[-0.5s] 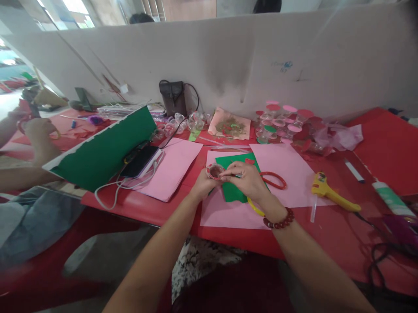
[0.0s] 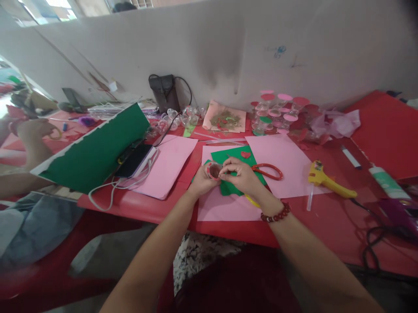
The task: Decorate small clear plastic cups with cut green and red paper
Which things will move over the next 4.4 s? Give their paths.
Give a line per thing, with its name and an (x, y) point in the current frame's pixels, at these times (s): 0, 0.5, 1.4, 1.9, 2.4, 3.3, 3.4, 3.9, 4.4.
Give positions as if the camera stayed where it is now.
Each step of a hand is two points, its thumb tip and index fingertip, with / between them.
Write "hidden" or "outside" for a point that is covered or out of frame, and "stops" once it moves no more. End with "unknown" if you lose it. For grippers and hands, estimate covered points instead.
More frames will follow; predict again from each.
left hand: (225, 181)/(220, 174) (220, 178)/(219, 171) (218, 180)/(218, 173) (217, 176)/(215, 167) (218, 178)/(217, 173) (215, 181)/(217, 173) (215, 181)/(217, 174) (216, 181)/(218, 175) (219, 177)/(216, 164)
right hand: (219, 175)/(219, 178) (220, 167)/(219, 173) (221, 167)/(218, 171) (222, 163)/(224, 168) (220, 169)/(220, 174) (218, 170)/(218, 173) (218, 168)/(219, 173) (220, 166)/(223, 173) (218, 169)/(218, 172)

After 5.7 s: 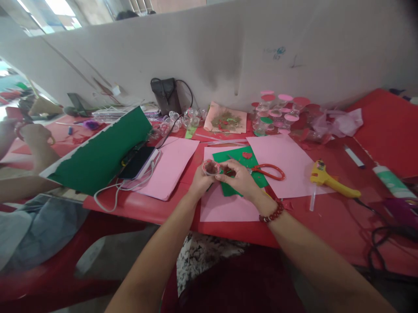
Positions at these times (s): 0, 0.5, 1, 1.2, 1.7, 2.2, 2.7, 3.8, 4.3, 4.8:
right hand: (215, 174)/(217, 171) (221, 175)/(218, 179) (220, 171)/(217, 172) (221, 169)/(220, 172) (219, 174)/(217, 172) (221, 172)/(218, 174) (229, 163)/(228, 166) (223, 175)/(216, 176) (223, 176)/(218, 178) (223, 173)/(219, 176)

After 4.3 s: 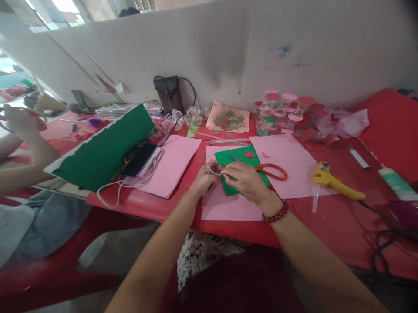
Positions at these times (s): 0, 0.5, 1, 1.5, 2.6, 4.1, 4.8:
right hand: (225, 174)/(220, 177) (225, 172)/(221, 175) (226, 178)/(222, 182) (225, 182)/(222, 184) (243, 156)/(242, 157) (226, 175)/(221, 178) (233, 162)/(231, 166)

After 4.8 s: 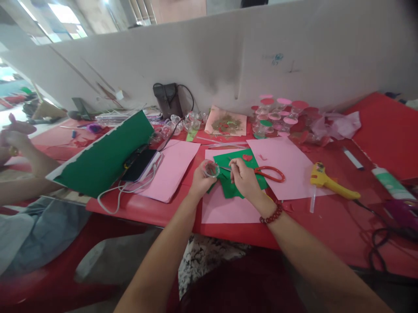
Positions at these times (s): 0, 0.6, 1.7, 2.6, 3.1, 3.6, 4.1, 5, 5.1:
small clear plastic cup: (211, 170) (213, 171) (213, 171) (212, 171) (212, 171) (213, 170) (212, 172) (220, 177) (221, 178)
left hand: (215, 180)/(216, 168) (217, 178)/(215, 166) (220, 181)/(219, 169) (220, 181)/(219, 173) (221, 182)/(219, 174) (220, 181)/(218, 172) (218, 182)/(218, 173) (226, 188)/(225, 177) (227, 189)/(226, 177)
right hand: (231, 165)/(229, 169) (227, 171)/(225, 175) (220, 179)/(215, 180) (220, 176)/(217, 179) (220, 179)/(216, 181) (221, 176)/(217, 178) (233, 162)/(231, 164) (223, 173)/(218, 170) (223, 173)/(217, 172)

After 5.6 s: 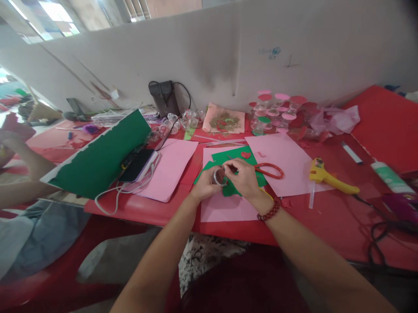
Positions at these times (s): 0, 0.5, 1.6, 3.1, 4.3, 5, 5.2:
right hand: (225, 167)/(223, 169) (231, 164)/(227, 164) (225, 166)/(223, 168) (223, 169)/(217, 169) (223, 168)/(218, 171) (231, 159)/(231, 166) (227, 165)/(221, 161)

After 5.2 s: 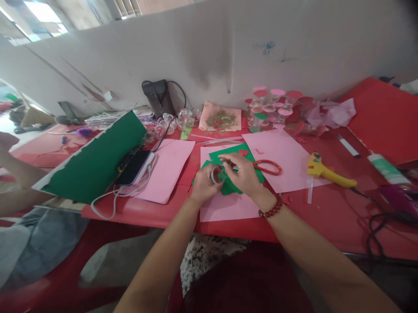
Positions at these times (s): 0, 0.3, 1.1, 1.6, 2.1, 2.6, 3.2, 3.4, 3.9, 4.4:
left hand: (220, 181)/(220, 175) (222, 181)/(218, 177) (222, 179)/(220, 174) (220, 177)/(220, 172) (221, 177)/(219, 174) (218, 173)/(217, 167) (221, 179)/(221, 172) (223, 179)/(220, 175) stops
right hand: (225, 164)/(218, 160) (220, 169)/(215, 170) (222, 165)/(220, 168) (227, 162)/(221, 162) (221, 166)/(216, 168) (230, 157)/(228, 160) (222, 167)/(215, 166) (221, 169)/(216, 170) (222, 168)/(217, 169) (222, 170)/(218, 172)

